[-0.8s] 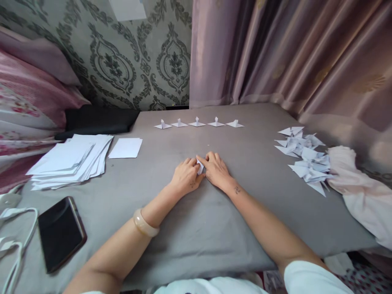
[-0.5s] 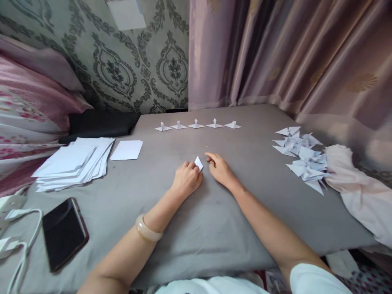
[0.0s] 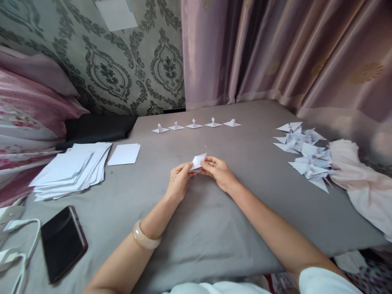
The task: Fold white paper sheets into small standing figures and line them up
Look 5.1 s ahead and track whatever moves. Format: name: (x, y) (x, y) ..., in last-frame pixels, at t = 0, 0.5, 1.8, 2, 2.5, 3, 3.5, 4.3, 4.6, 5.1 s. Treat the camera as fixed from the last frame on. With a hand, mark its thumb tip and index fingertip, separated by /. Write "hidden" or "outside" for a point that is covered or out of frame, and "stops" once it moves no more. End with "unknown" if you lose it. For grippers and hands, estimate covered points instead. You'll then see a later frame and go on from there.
folded white paper figure: (198, 163) (199, 173) stops
left hand: (193, 163)/(197, 166) (197, 170)/(197, 169) (194, 174)/(196, 174) (193, 171)/(194, 173) (193, 171)/(194, 173) (194, 171)/(194, 173) (193, 170)/(194, 173) (194, 171)/(198, 169) (194, 175)/(201, 173) (186, 176)/(195, 176)
right hand: (200, 162)/(200, 160) (203, 169)/(201, 164) (204, 171)/(202, 173) (204, 170)/(202, 173) (203, 169)/(202, 172) (204, 170)/(203, 173) (204, 168)/(203, 172) (204, 169)/(206, 171) (208, 169)/(202, 168) (210, 175)/(199, 172)

